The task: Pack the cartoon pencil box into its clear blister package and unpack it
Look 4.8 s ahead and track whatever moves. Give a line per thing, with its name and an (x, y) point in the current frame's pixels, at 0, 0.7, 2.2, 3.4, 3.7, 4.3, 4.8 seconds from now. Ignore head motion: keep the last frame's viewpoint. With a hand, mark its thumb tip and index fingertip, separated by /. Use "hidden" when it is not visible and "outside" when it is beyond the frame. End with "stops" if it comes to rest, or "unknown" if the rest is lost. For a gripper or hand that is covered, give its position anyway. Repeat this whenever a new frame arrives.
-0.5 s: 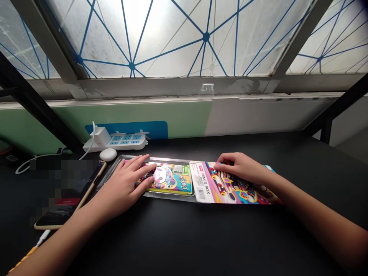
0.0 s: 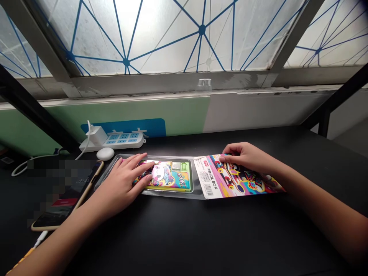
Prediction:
cartoon pencil box: (156, 175) (172, 183) hidden (171, 184) (171, 185) (174, 179) (176, 175)
clear plastic blister tray: (160, 176) (174, 185) hidden (174, 188) (174, 188) (177, 181) (179, 174)
printed cardboard backing card: (239, 177) (232, 184) (187, 185) (178, 205) (175, 206) (178, 199) (179, 153)
left hand: (151, 176)/(155, 164) (140, 165)/(149, 164) (141, 162)/(136, 153) (150, 203)/(157, 175) (144, 202)/(160, 175) (145, 194)/(163, 171) (154, 184)/(155, 154)
right hand: (217, 159)/(223, 163) (209, 164)/(216, 168) (200, 168)/(203, 167) (205, 191)/(204, 194) (196, 199)/(200, 198) (197, 194)/(191, 160) (203, 175)/(205, 152)

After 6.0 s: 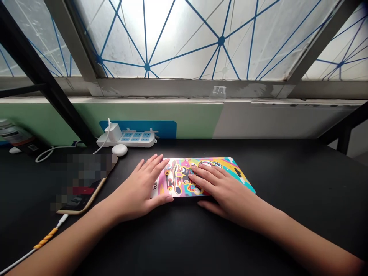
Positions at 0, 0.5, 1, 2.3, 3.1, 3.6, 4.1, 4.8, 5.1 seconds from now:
cartoon pencil box: hidden hidden hidden (162, 170) (161, 172) (154, 168) (155, 165) (168, 165) (167, 165)
clear plastic blister tray: hidden hidden hidden (158, 171) (158, 172) (154, 169) (158, 166) (171, 167) (170, 166)
printed cardboard backing card: (198, 177) (195, 176) (198, 173) (221, 174) (221, 177) (216, 171) (224, 168) (249, 168) (235, 148)
left hand: (171, 195)/(171, 161) (171, 195)/(168, 161) (158, 170)/(156, 152) (155, 165)/(153, 159) (151, 166)/(148, 157) (123, 163)/(125, 156) (177, 180)/(179, 164) (177, 180)/(173, 159) (174, 179)/(173, 159)
right hand: (202, 199)/(189, 178) (209, 208)/(194, 174) (217, 196)/(210, 174) (206, 198)/(201, 169) (214, 202)/(198, 176) (216, 189)/(207, 169) (190, 186)/(178, 172) (220, 171)/(200, 168) (242, 158)/(224, 146)

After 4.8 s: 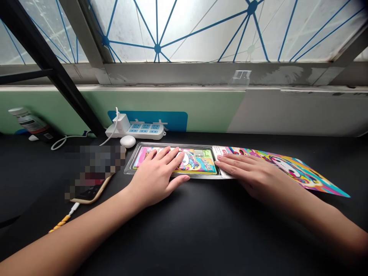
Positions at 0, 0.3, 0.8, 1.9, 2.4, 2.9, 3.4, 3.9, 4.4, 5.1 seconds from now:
cartoon pencil box: (178, 160) (178, 160) (177, 160) (192, 162) (190, 161) (190, 162) (187, 159) (207, 179) (199, 209) (206, 210)
clear plastic blister tray: (181, 162) (181, 162) (182, 163) (198, 164) (195, 164) (194, 165) (194, 160) stops
printed cardboard backing card: (276, 169) (261, 145) (235, 242) (202, 199) (198, 200) stops
left hand: (188, 177)/(185, 154) (185, 176)/(184, 154) (168, 163)/(168, 151) (177, 168)/(177, 152) (176, 169)/(174, 152) (175, 167)/(171, 145) (171, 163)/(169, 139) (160, 185)/(169, 177) (159, 222)/(165, 193) (159, 224)/(143, 170)
right hand: (239, 170)/(216, 165) (273, 157)/(252, 142) outside/(150, 243) (155, 224)/(159, 215) (198, 162)/(201, 160) (202, 166)/(210, 154) (203, 163)/(213, 157) (257, 192)/(259, 180) (238, 240)/(236, 218) (262, 183)/(255, 193)

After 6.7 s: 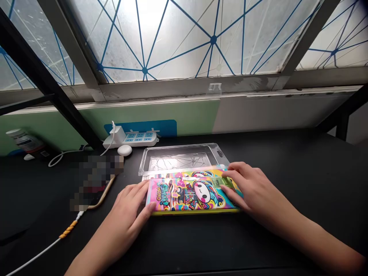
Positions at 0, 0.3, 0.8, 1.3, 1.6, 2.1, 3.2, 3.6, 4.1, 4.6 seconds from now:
cartoon pencil box: (194, 194) (187, 197) (189, 195) (194, 206) (196, 205) (196, 206) (196, 191) (184, 165) (176, 156) (174, 155)
clear plastic blister tray: (183, 159) (183, 159) (183, 159) (183, 159) (183, 159) (183, 159) (183, 159) (183, 159) (183, 159) (176, 154)
left hand: (152, 203)/(156, 184) (156, 214)/(154, 186) (155, 212)/(157, 191) (150, 206)/(150, 185) (148, 210)/(153, 187) (150, 214)/(153, 188) (156, 221)/(146, 188) (160, 189)/(153, 161) (158, 172)/(149, 155) (171, 175)/(162, 155)
right hand: (223, 186)/(221, 178) (188, 189)/(189, 183) (187, 177)/(185, 180) outside/(214, 248) (244, 235)/(227, 176) (238, 220)/(230, 173) (243, 196)/(234, 171) (223, 169)/(217, 150) (205, 159)/(200, 144) (204, 173)/(196, 160)

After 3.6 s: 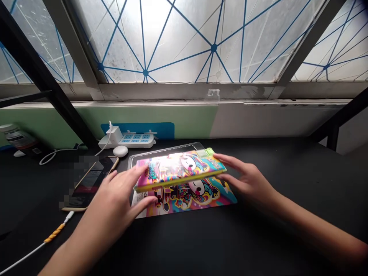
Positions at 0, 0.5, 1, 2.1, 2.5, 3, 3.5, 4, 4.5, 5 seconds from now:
cartoon pencil box: (179, 169) (172, 160) (170, 158) (167, 158) (170, 170) (170, 174) (171, 174) (159, 178) (182, 177) (158, 178)
clear plastic blister tray: (168, 152) (168, 152) (171, 158) (169, 158) (171, 170) (172, 173) (174, 173) (165, 177) (185, 177) (152, 178)
printed cardboard backing card: (184, 195) (184, 195) (184, 195) (200, 218) (230, 179) (235, 179) (242, 175) (230, 192) (245, 182) (211, 181)
left hand: (154, 193)/(147, 164) (153, 175)/(145, 157) (165, 179)/(158, 158) (168, 166)/(167, 157) (173, 173)/(169, 171) (174, 178)/(174, 165) (174, 178)/(174, 165) (184, 185)/(184, 172) (142, 146)/(156, 146) (136, 150)/(154, 145)
right hand: (218, 174)/(212, 155) (200, 164)/(196, 148) (199, 177)/(192, 164) (195, 188)/(204, 188) (218, 158)/(229, 165) (209, 161)/(213, 167) (220, 158)/(229, 164) (207, 165)/(211, 172) (224, 172)/(224, 170) (181, 171)/(188, 165)

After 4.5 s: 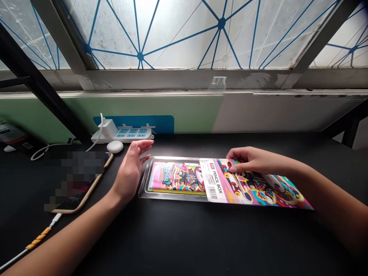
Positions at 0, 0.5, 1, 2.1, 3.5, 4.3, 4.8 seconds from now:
cartoon pencil box: (181, 178) (153, 179) hidden (183, 167) (192, 165) (190, 159) hidden
clear plastic blister tray: (184, 179) (149, 181) hidden (184, 165) (194, 164) (192, 159) hidden
printed cardboard backing card: (253, 183) (212, 182) (197, 180) (181, 153) (192, 146) (191, 152) (184, 163)
left hand: (134, 142)/(152, 142) (127, 147)/(150, 141) (151, 159)/(149, 150) (124, 148)/(151, 158) (166, 175)/(180, 156) (162, 165)/(164, 155) (173, 178)/(171, 171)
right hand: (229, 171)/(228, 168) (181, 170)/(188, 162) (194, 167)/(198, 162) (222, 171)/(237, 170) (216, 166)/(219, 139) (220, 164)/(219, 151) (211, 179)/(200, 169)

